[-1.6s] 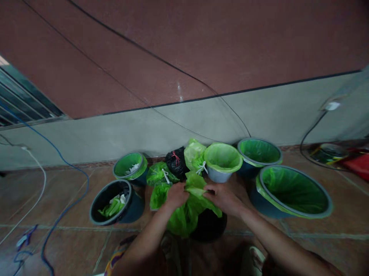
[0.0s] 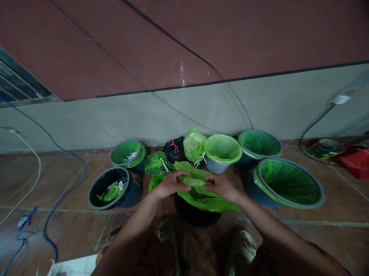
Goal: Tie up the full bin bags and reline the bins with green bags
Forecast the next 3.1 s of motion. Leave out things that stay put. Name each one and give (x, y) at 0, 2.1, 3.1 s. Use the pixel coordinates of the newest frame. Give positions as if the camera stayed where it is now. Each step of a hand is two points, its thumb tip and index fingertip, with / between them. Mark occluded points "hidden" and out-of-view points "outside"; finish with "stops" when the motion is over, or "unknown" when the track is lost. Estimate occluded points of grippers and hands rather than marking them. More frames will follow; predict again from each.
green bin liner: (203, 192) (200, 211) (204, 204)
left hand: (189, 188)/(191, 176) (177, 184)/(178, 190) (183, 174)/(183, 178)
right hand: (204, 188)/(205, 187) (188, 188)/(191, 192) (206, 171)/(208, 175)

